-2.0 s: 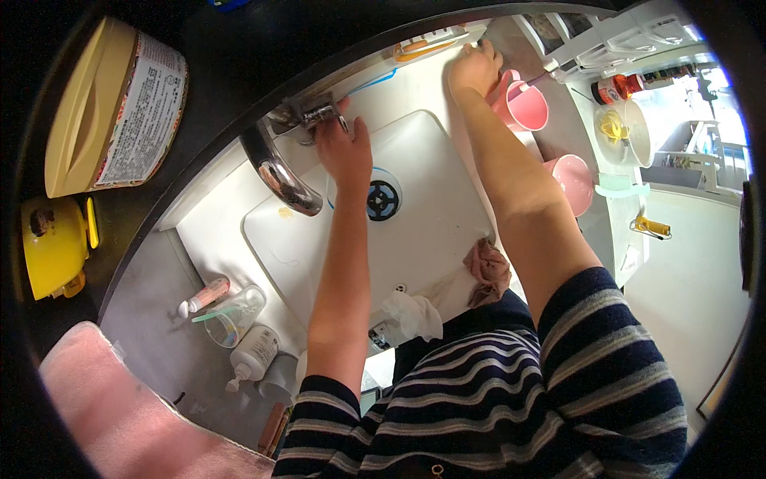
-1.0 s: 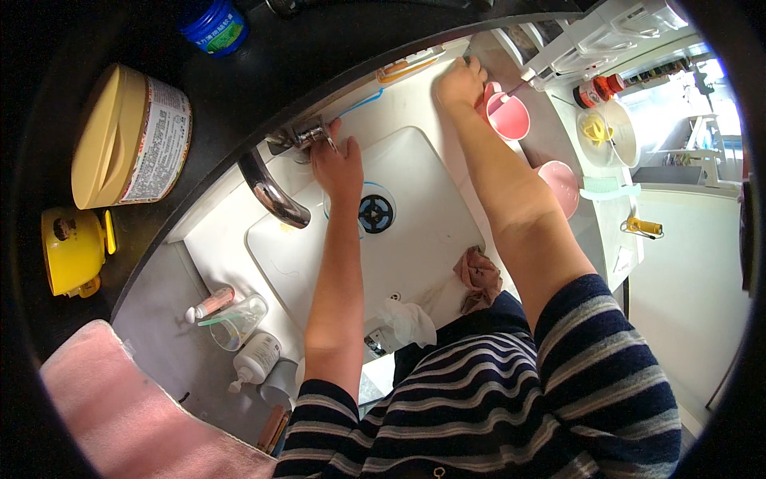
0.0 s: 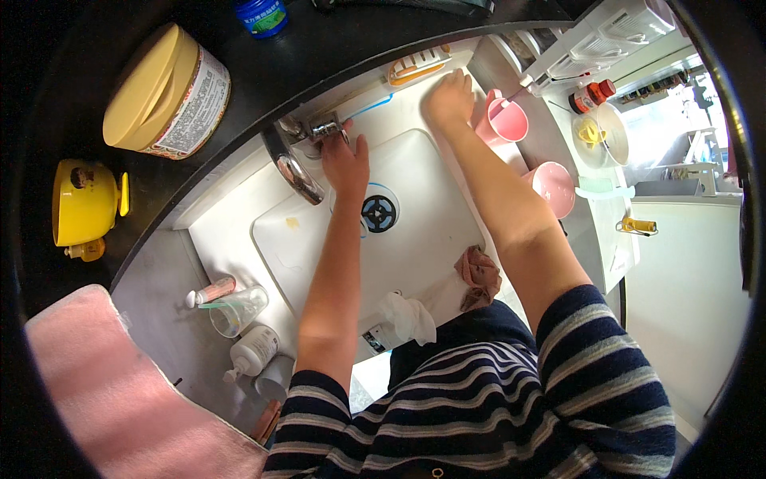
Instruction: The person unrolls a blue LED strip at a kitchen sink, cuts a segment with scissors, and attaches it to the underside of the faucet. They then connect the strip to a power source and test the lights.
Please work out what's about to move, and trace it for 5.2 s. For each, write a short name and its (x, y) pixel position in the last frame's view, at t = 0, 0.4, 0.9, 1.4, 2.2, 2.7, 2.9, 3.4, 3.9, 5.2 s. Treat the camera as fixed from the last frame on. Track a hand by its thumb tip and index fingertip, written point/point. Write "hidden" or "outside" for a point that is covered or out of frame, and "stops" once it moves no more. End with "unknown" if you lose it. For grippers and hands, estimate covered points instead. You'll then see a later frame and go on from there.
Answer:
right hand: (442, 86)/(451, 74) (451, 91)/(454, 82) (450, 90)/(451, 79) (444, 88)/(451, 78) (425, 95)/(437, 86) (421, 97)/(432, 84) (417, 96)/(430, 84) (414, 99)/(419, 95) (430, 93)/(429, 91) (433, 98)/(431, 89)

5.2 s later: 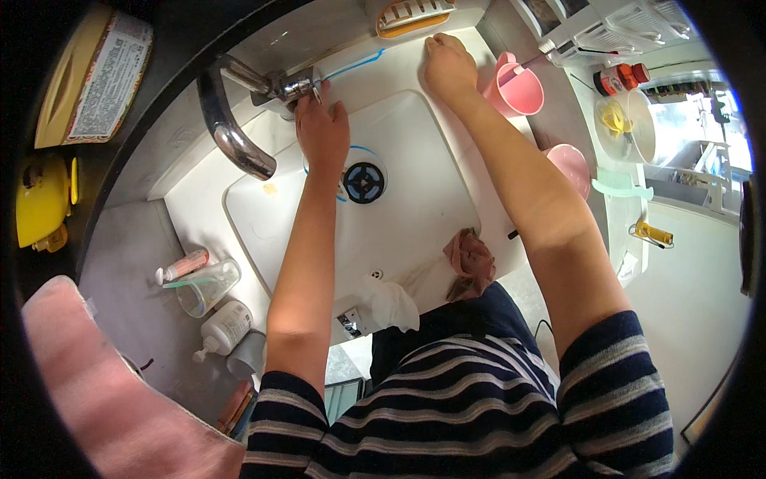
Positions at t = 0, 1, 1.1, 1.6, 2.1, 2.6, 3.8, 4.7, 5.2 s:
left hand: (339, 103)/(326, 81) (336, 102)/(324, 84) (338, 100)/(326, 82) (337, 104)/(325, 85) (342, 107)/(329, 85) (344, 111)/(330, 85) (345, 107)/(330, 81) (351, 109)/(345, 87) (337, 104)/(345, 88)
right hand: (433, 57)/(432, 47) (429, 58)/(426, 46) (435, 53)/(435, 41) (438, 51)/(445, 41) (451, 45)/(463, 30) (452, 48)/(467, 31) (446, 56)/(459, 39) (439, 49)/(452, 41) (419, 63)/(422, 47)

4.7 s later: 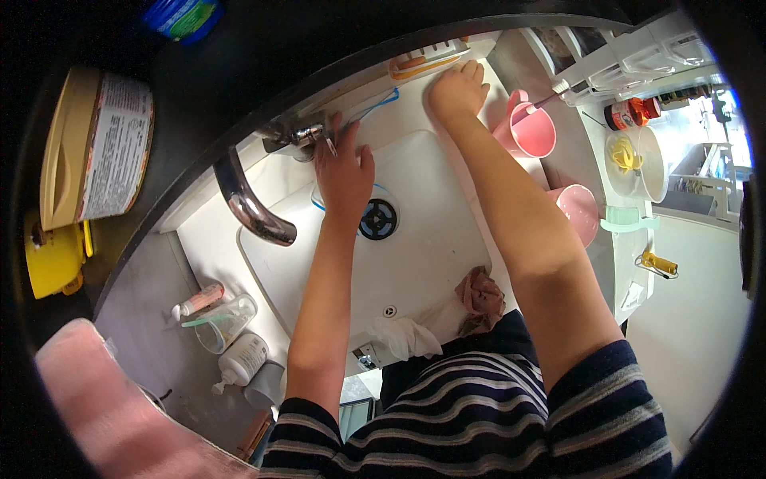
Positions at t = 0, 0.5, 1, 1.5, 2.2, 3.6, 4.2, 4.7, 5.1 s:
white LED strip with blue backing: (376, 105) (377, 104) (389, 99) (335, 150) (326, 165) (398, 91) (392, 95) stops
left hand: (362, 148)/(355, 125) (348, 142)/(355, 127) (379, 129)/(384, 110) (414, 109)/(409, 85) (397, 112)/(395, 93) (386, 97)/(378, 97) (372, 98)/(369, 96) stops
right hand: (448, 80)/(461, 70) (429, 97)/(431, 80) (424, 91)/(429, 82) (426, 92)/(429, 86) (439, 89)/(433, 74) (434, 94)/(430, 77) (431, 93)/(426, 75) (428, 95)/(428, 83) (424, 95)/(424, 89)

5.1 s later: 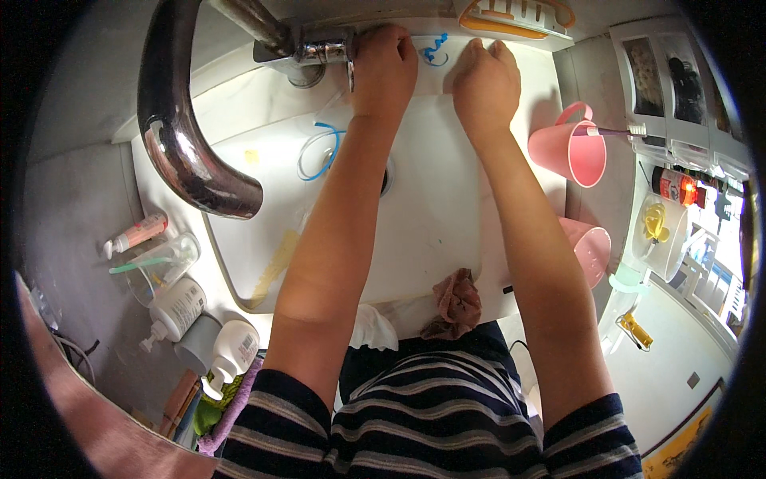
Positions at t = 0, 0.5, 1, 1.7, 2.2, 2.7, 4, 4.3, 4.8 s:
white LED strip with blue backing: (434, 44) (427, 42) (428, 35) (441, 43) (437, 41) (436, 43) (437, 44) (440, 43) (418, 58)
left hand: (411, 39)/(406, 35) (405, 37)/(399, 32) (406, 40)/(404, 36) (416, 41)/(410, 38) (413, 40)/(408, 35) (413, 40)/(408, 38) (414, 45)/(409, 36) (410, 57)/(407, 32) (382, 122)/(375, 88)
right hand: (473, 59)/(475, 53) (449, 58)/(459, 54) (439, 57)/(457, 51) (457, 57)/(468, 44) (469, 60)/(468, 41) (450, 63)/(450, 43) (457, 63)/(455, 53) (479, 88)/(472, 63) (458, 85)/(452, 73)

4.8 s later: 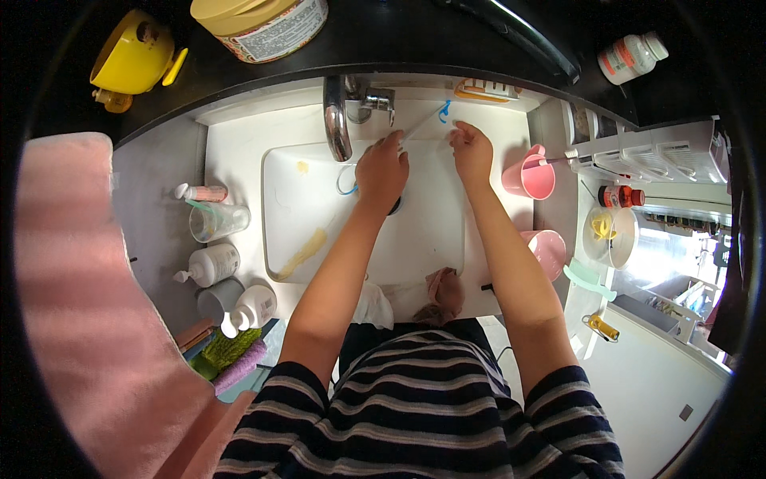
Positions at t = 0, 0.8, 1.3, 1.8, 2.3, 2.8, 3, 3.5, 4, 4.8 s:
white LED strip with blue backing: (431, 115) (452, 141) (448, 137) (439, 124) (432, 113) (417, 117) (423, 114) (416, 115) (387, 122) (328, 141)
left hand: (403, 156)/(401, 132) (423, 154)/(422, 144) (441, 118)/(438, 111) (418, 151)/(415, 150) (393, 133)/(397, 132) (375, 138)/(380, 137) (369, 139)/(374, 137) (324, 153)/(331, 148) (276, 170)/(281, 166) (257, 179)/(260, 174)
right hand: (457, 136)/(454, 128) (449, 167)/(443, 165) (449, 167)/(441, 162) (445, 165)/(438, 160) (440, 157)/(432, 153) (448, 130)/(439, 130) (463, 114)/(461, 108) (464, 113)/(465, 103) stops

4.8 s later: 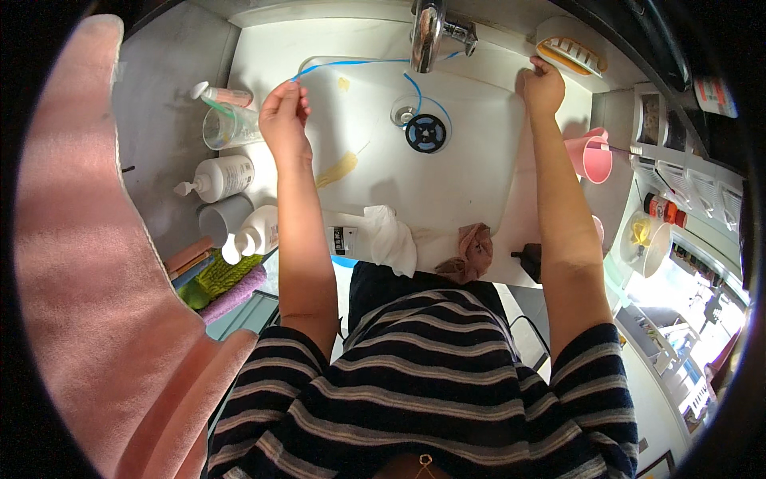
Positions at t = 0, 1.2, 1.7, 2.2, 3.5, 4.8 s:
black reel wound with blue strip: (425, 133) (411, 150) (400, 193) (231, 283) (178, 218) (220, 99)
white LED strip with blue backing: (377, 61) (409, 83) (420, 92) (454, 137) (429, 93) (283, 22)
left hand: (292, 85)/(295, 81) (400, 156)/(394, 140) (378, 186)/(383, 171) (198, 289)/(180, 255) (176, 193)/(179, 147) (177, 115)/(186, 88)
right hand: (527, 71)/(532, 60) (413, 148)/(429, 140) (405, 185)/(411, 182) (443, 194)/(421, 187) (467, 58)/(439, 43) outside

